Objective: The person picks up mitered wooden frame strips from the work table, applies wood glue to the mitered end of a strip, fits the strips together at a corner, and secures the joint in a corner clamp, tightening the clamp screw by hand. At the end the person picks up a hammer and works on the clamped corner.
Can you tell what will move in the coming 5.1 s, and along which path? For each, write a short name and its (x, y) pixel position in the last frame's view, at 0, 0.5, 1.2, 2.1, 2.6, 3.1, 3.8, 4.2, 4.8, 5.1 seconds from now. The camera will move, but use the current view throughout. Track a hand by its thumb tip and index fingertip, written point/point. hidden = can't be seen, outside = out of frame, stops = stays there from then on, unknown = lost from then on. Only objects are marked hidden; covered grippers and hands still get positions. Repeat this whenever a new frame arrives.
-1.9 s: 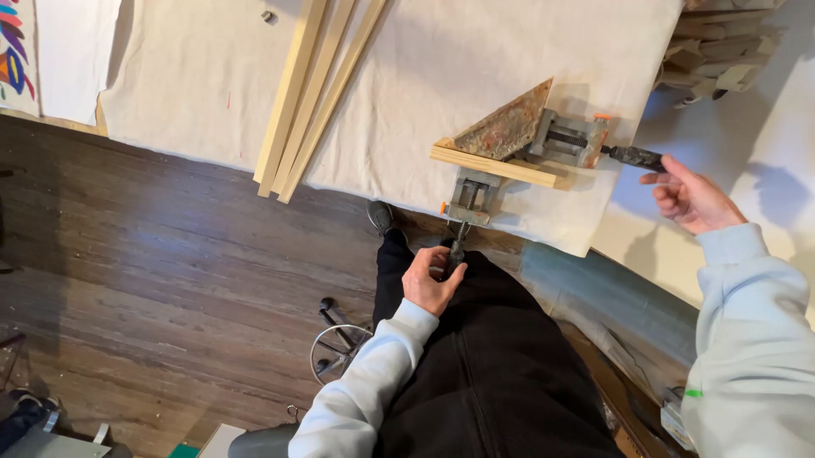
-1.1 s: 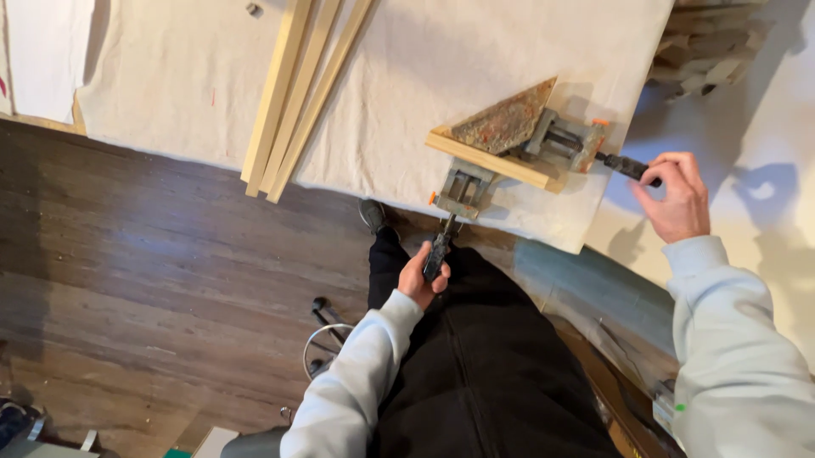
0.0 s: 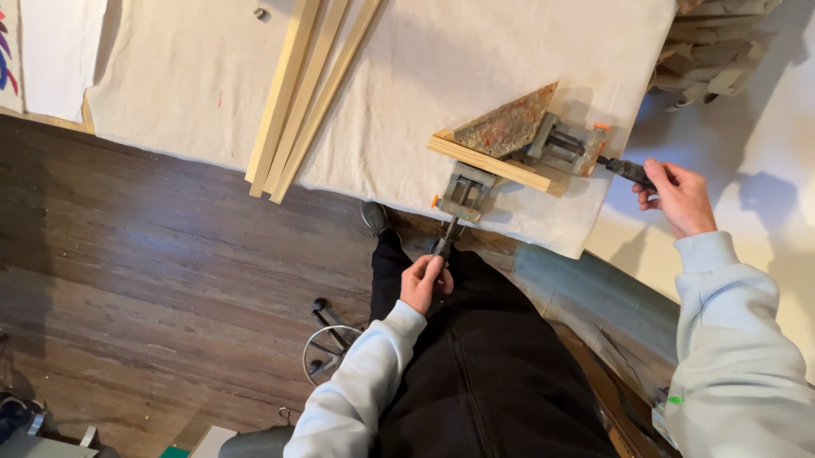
metal corner clamp: (520, 165) (524, 166) (473, 133) stops
flat pale wooden block: (490, 164) (495, 169) (349, 166) (374, 154) (321, 158) stops
paint-stained triangular block: (509, 126) (509, 126) (509, 126) (483, 109) (446, 45) (427, 34) stops
short mitered wooden strip: (270, 95) (270, 95) (270, 95) (270, 95) (270, 95) outside outside outside (214, 4) (214, 4)
long mitered wooden strip: (288, 83) (288, 83) (288, 83) (288, 83) (288, 83) outside (272, 3) (259, 8) (197, 28) (133, 3)
long mitered wooden strip: (331, 89) (331, 89) (331, 89) (331, 89) (331, 89) (327, 54) (349, 51) (364, 50) (378, 34) (354, 64)
left hand: (439, 259)/(445, 268) (434, 259)/(439, 261) (325, 181)/(314, 142) (362, 176)/(362, 140) (314, 125)/(283, 79) (254, 79)/(248, 60) (248, 47)/(246, 38) (227, 43)/(237, 41) (176, 60)/(173, 38) (188, 39)/outside
right hand: (650, 165)/(639, 175) (529, 204)/(536, 177) (374, 178)/(371, 156) (499, 119)/(466, 76) (477, 51)/(436, 12) (286, 74)/(313, 89) (305, 46)/(319, 58) (320, 54)/(338, 65) (304, 42)/(313, 52) (267, 75)/(272, 77)

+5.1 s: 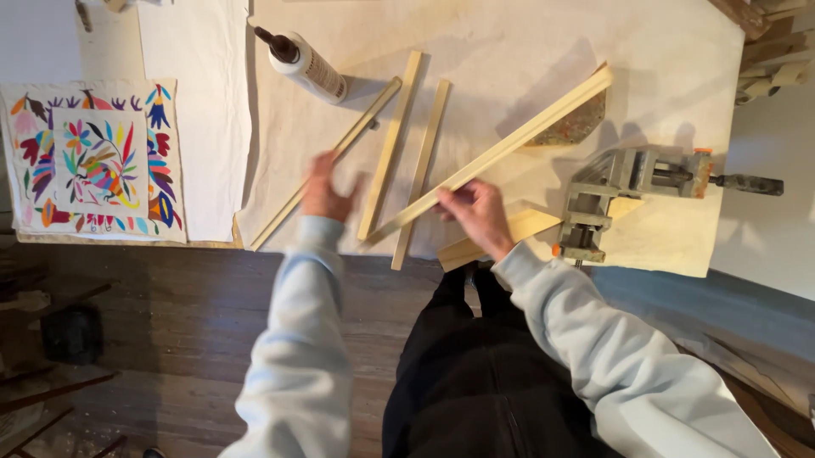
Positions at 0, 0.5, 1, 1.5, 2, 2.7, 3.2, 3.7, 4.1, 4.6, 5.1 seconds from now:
long mitered wooden strip: (326, 164) (331, 201) stops
short mitered wooden strip: (420, 174) (431, 174) (463, 153) (563, 207) (457, 280) (361, 267) (323, 240) (331, 226) (314, 187) (320, 115) (335, 91)
long mitered wooden strip: (489, 156) (350, 220) (354, 214) (384, 226) (437, 261) (334, 256) (290, 260) (298, 256) (299, 223) (321, 148) (329, 136)
white glue bottle with brown nozzle: (309, 70) (309, 70) (309, 70) (309, 70) (309, 70) (309, 70) (309, 70) (309, 70) (360, 136) (361, 135) (361, 129)
left hand: (362, 176)/(340, 149) (375, 207)/(359, 180) (375, 208)/(363, 185) (409, 241)/(400, 209) (461, 296)/(465, 256) (321, 272)/(327, 252) (256, 287)/(255, 250) (312, 266)/(271, 215) (305, 228)/(270, 199) (336, 155)/(309, 124) (355, 143)/(340, 120)
right hand: (440, 191)/(439, 190) (417, 176)/(441, 190) (463, 178)/(454, 177) (580, 222)/(550, 220) (556, 228)/(576, 220) (347, 242)/(343, 224) (274, 248)/(286, 231) (291, 242)/(300, 222) (310, 143)/(316, 113) (322, 137)/(332, 124) (352, 119)/(360, 112)

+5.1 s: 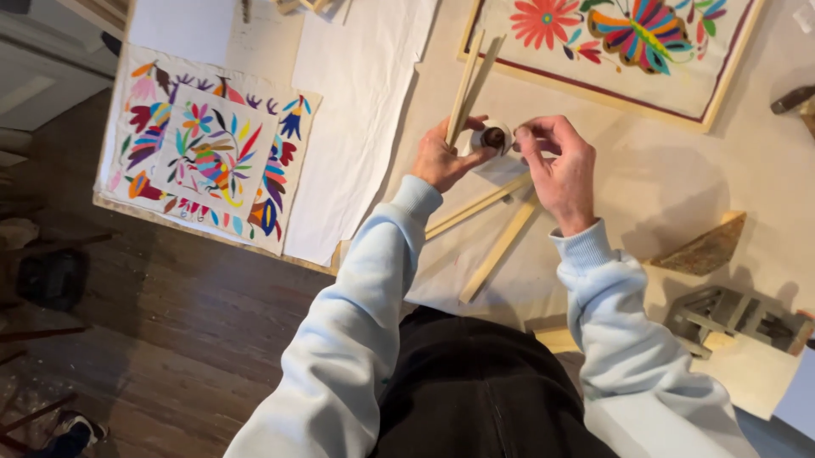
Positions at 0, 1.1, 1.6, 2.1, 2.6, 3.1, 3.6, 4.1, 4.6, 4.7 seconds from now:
short mitered wooden strip: (469, 102) (378, 263) (366, 279) (375, 276) (377, 281) (378, 288) (388, 273) (396, 267) (411, 267) (412, 268)
long mitered wooden strip: (448, 140) (358, 266) (348, 280) (355, 272) (357, 272) (354, 279) (362, 270) (371, 265) (391, 266) (391, 264)
white glue bottle with brown nozzle: (490, 144) (487, 133) (557, 135) (590, 155) (638, 185) (718, 234) (539, 234) (519, 248) (549, 257) (558, 259)
left hand: (492, 154)/(481, 129) (409, 247)/(382, 205) (399, 259)/(375, 248) (417, 268)/(382, 253) (417, 277)/(387, 250) (417, 278)/(396, 228) (435, 262)/(407, 207) (445, 247)/(414, 198) (444, 254)/(458, 210) (442, 254)/(454, 211)
right hand: (521, 134)/(526, 130) (503, 154)/(444, 167) (578, 122)/(547, 114) unknown

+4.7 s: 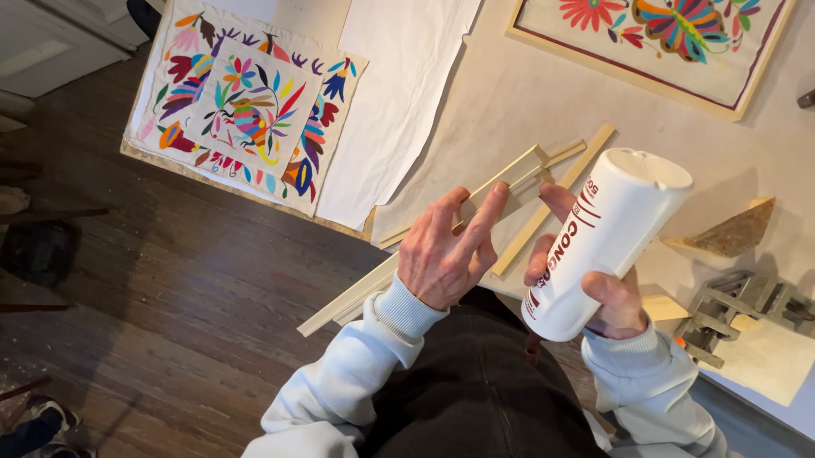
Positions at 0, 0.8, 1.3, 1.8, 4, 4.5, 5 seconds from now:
short mitered wooden strip: (446, 244) (447, 248) (453, 246) (446, 248) (417, 284) (415, 285) (389, 304)
long mitered wooden strip: (424, 239) (422, 247) (428, 245) (418, 243) (385, 275) (384, 278) (360, 300)
white glue bottle with brown nozzle: (604, 242) (603, 253) (594, 255) (583, 254) (728, 165) (708, 117) (678, 45)
left hand: (473, 233)/(501, 186) (482, 236)/(490, 204) (484, 239)/(494, 205) (484, 239)/(504, 191) (472, 269)/(496, 227) (475, 276)/(502, 238) (455, 291)/(464, 250)
right hand: (591, 276)/(578, 180) (591, 296)/(577, 186) (574, 297)/(540, 197) (564, 294)/(557, 189) (650, 138)/(637, 124) unknown

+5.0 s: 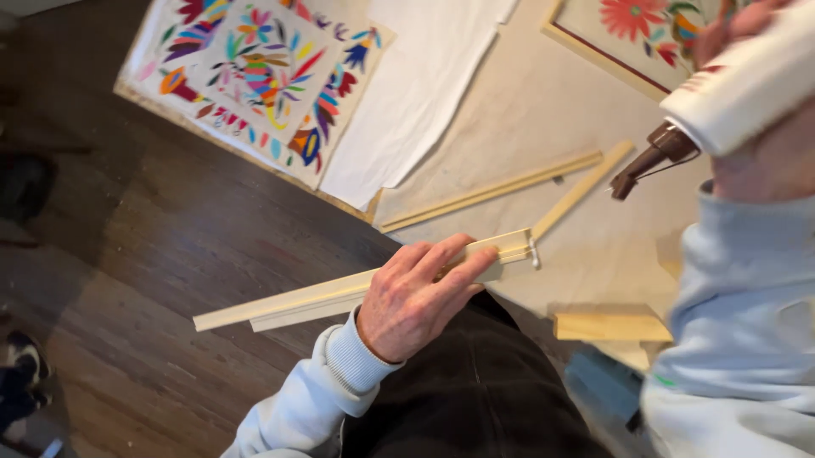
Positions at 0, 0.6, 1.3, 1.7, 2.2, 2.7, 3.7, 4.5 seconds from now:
short mitered wooden strip: (401, 290) (363, 325) (409, 275) (456, 258) (456, 256) (461, 269) (449, 276) (441, 278)
long mitered wooden strip: (372, 280) (333, 325) (379, 277) (425, 245) (430, 239) (442, 250) (433, 253) (427, 254)
white glue bottle with brown nozzle: (745, 83) (514, 21) (530, 38) stops
left hand: (470, 290)/(491, 249) (420, 303)/(415, 260) (456, 248)/(447, 213) (497, 235)/(500, 206) (498, 248)/(505, 212) (504, 291)/(526, 244) (514, 304)/(527, 252) (514, 305)/(527, 254)
right hand: (791, 51)/(756, 26) (492, 54)/(488, 37) (488, 225)/(476, 192) (512, 222)/(520, 204) (523, 239)/(539, 198) (538, 301)/(551, 224) (584, 336)/(600, 252) (598, 397)/(572, 303)

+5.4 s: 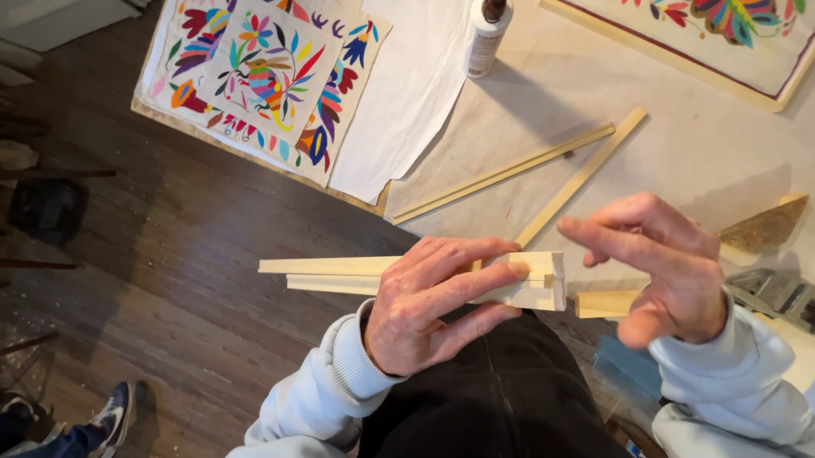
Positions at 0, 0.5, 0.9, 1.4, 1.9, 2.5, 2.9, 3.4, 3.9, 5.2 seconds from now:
short mitered wooden strip: (433, 289) (421, 286) (407, 283) (410, 284) (421, 277) (426, 283) (429, 281) (435, 284) (432, 267) (490, 245)
long mitered wooden strip: (418, 265) (404, 264) (382, 266) (384, 268) (403, 260) (408, 263) (409, 261) (419, 264) (414, 246) (476, 210)
left hand: (511, 320)/(518, 265) (508, 307)/(513, 253) (505, 277)/(504, 235) (499, 277)/(499, 232) (493, 282)/(493, 232) (499, 300)/(502, 249) (498, 296)/(505, 247) (501, 299)/(509, 249) (501, 286)/(514, 236) (564, 351)/(586, 348)
right hand: (633, 361)/(573, 238) (642, 400)/(567, 279) (584, 389)/(542, 260) (618, 382)/(549, 248) (664, 376)/(564, 250) (641, 345)/(559, 210) (707, 369)/(578, 220) (627, 384)/(554, 241) (711, 363)/(590, 240) (617, 308)/(616, 274)

